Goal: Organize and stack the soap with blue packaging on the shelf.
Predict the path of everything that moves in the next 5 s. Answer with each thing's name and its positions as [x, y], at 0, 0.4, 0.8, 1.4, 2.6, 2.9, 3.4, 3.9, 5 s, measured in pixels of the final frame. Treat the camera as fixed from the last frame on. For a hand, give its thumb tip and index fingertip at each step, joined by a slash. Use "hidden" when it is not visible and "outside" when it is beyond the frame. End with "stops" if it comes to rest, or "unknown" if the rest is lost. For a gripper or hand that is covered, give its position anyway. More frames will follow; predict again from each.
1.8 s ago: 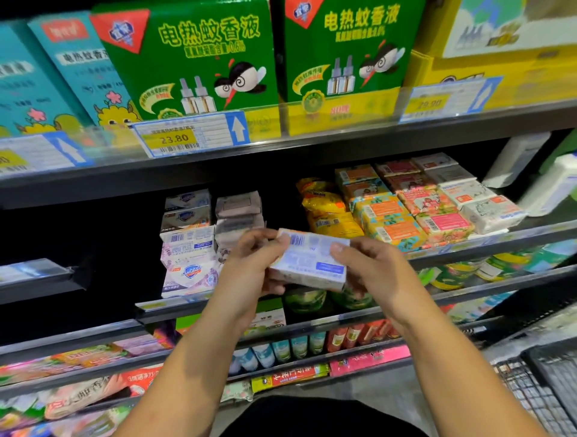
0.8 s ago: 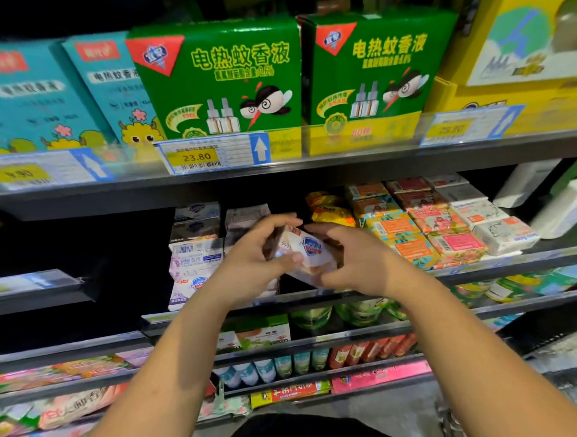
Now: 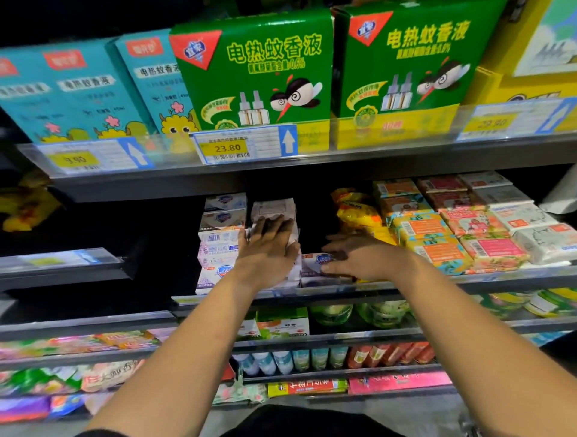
white and orange Safeguard soap box: [221, 242] [221, 242] [221, 242] [216, 252] [212, 254] [215, 240] [331, 211] [329, 232] [321, 241]
white and orange Safeguard soap box: [223, 220] [223, 220] [223, 220] [223, 220] [223, 218] [262, 201] [385, 212] [388, 217] [314, 210]
left hand: [293, 240]/[291, 215] [293, 239]/[291, 215] [231, 259]/[230, 233] [228, 262]/[215, 239] [223, 268]/[198, 261] [224, 250]/[199, 238] [330, 232]/[321, 202] [323, 241]/[328, 218] [302, 239]/[282, 207]
right hand: [324, 265]/[321, 245] [326, 255]/[323, 257] [285, 235]/[285, 217] [248, 217]/[239, 208] [238, 234]/[239, 206] [270, 211]/[285, 203] [389, 240]/[404, 216] [391, 243]/[403, 207] [329, 224]/[322, 197]

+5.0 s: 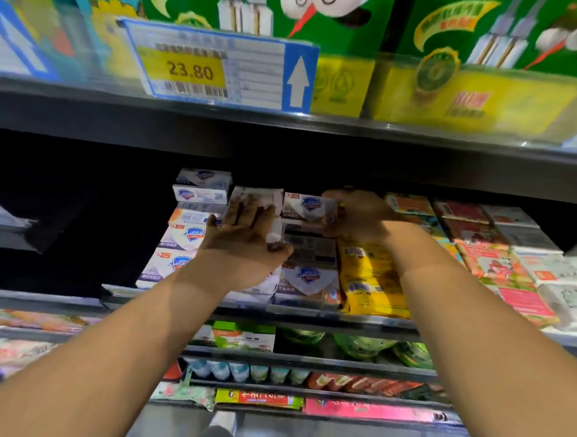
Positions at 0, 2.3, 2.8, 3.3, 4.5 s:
white and orange Safeguard soap box: [309, 210] hidden [310, 224] stops
white Safeguard soap box: [203, 186] [197, 178] [261, 173] [315, 183] hidden
white and orange Safeguard soap box: hidden [204, 205] [214, 192] [215, 189] [210, 169]
right hand: [323, 230]/[322, 196] [211, 193]/[212, 156] [264, 191]/[279, 162] [331, 200]/[338, 169] [220, 193]/[214, 144]

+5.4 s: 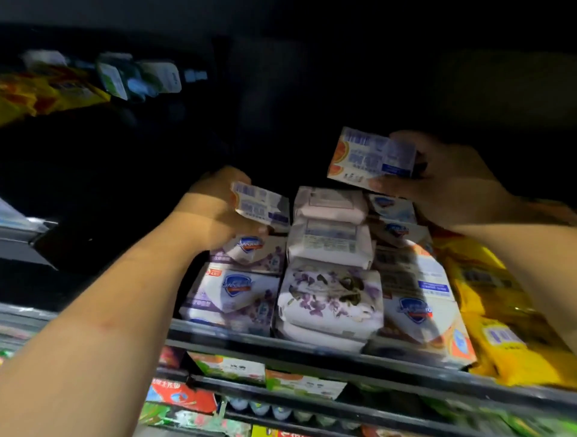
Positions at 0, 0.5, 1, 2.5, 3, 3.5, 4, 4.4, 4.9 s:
white and orange Safeguard soap box: [371, 159] [399, 191] [390, 189] stops
white and orange Safeguard soap box: [261, 205] [311, 188] [379, 164] [396, 220] [397, 217] stops
white and purple Safeguard soap box: [250, 250] [250, 250] [250, 250] [250, 250] [250, 250] [243, 254] [230, 252] [231, 231] [361, 272]
right hand: [375, 179]/[396, 137] [408, 200]/[412, 184] [428, 171]/[419, 165] [409, 231]/[401, 184] [308, 230]/[311, 197] [252, 296]/[237, 218] [246, 306]/[245, 242] [228, 246]/[243, 209] [373, 266]/[378, 262]

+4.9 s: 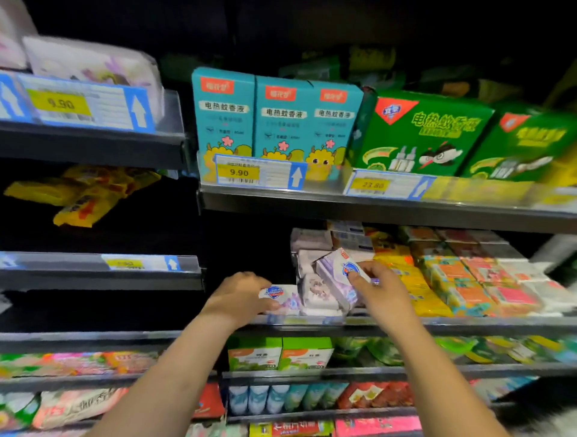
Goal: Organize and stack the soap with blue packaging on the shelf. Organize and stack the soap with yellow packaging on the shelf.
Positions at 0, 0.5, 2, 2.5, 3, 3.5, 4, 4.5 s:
white and purple Safeguard soap box: [343, 276] [341, 279] [361, 272] [370, 261] stops
white and purple Safeguard soap box: [279, 298] [281, 295] [374, 287] [392, 289] [386, 287] [391, 285] stops
yellow sulfur soap packet: [426, 304] [426, 304] [426, 304] [422, 303] [421, 303] [425, 300] [460, 292] [509, 304]
left hand: [280, 301]/[272, 283] [283, 301]/[282, 268] [375, 287]/[365, 252] [397, 298]/[383, 264] [388, 301]/[376, 260] [400, 300]/[368, 256] [441, 314]/[454, 258] [520, 316]/[511, 292]
right hand: [350, 272]/[350, 270] [337, 294]/[355, 264] [410, 265]/[404, 262] [428, 308]/[416, 285] [432, 313]/[415, 283] [434, 310]/[423, 285] [462, 306]/[465, 285] [518, 297]/[500, 302]

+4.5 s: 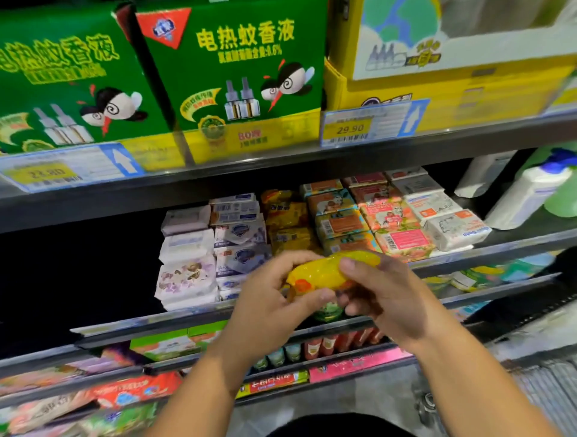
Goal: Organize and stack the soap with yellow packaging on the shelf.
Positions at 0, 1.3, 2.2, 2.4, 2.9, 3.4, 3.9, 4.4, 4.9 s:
yellow sulfur soap packet: [330, 272] [379, 274] [407, 286] [403, 285] [389, 298] [353, 283] [324, 283] [240, 276] [200, 284]
left hand: [335, 288]/[327, 259] [380, 313]/[355, 241] [409, 291]/[378, 248] [392, 312]/[394, 267] [404, 310]/[365, 246] [345, 297]/[346, 276] [311, 310]/[307, 263] [229, 277]/[215, 258] [178, 295]/[155, 254]
right hand: [338, 262]/[330, 270] [389, 271]/[384, 242] [409, 275]/[409, 245] [420, 270]/[413, 266] [394, 282]/[397, 271] [390, 311]/[359, 273] [344, 264]/[344, 264] [248, 290]/[254, 260] [197, 303]/[218, 249]

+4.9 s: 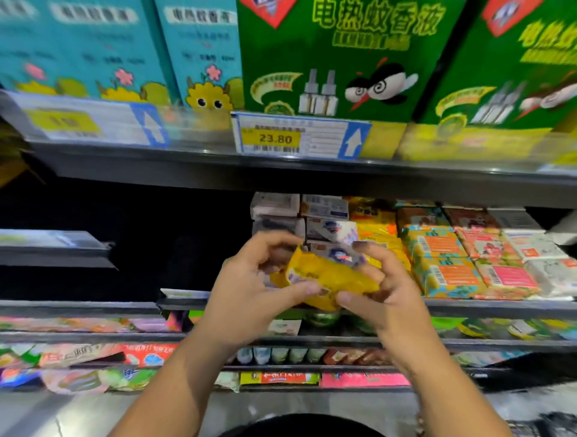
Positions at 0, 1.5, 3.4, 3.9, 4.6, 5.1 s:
yellow sulfur soap packet: [328, 278] [271, 277] [217, 277] stops
yellow sulfur soap packet: [388, 279] [388, 279] [388, 279] [382, 281] [383, 269] [295, 272]
left hand: [324, 287]/[304, 239] [242, 279]/[237, 261] [341, 249]/[342, 224] unknown
right hand: [327, 298]/[348, 246] [295, 242]/[264, 260] [392, 263]/[392, 233] [383, 266]/[388, 235] [392, 278]/[376, 273] [319, 267]/[310, 266]

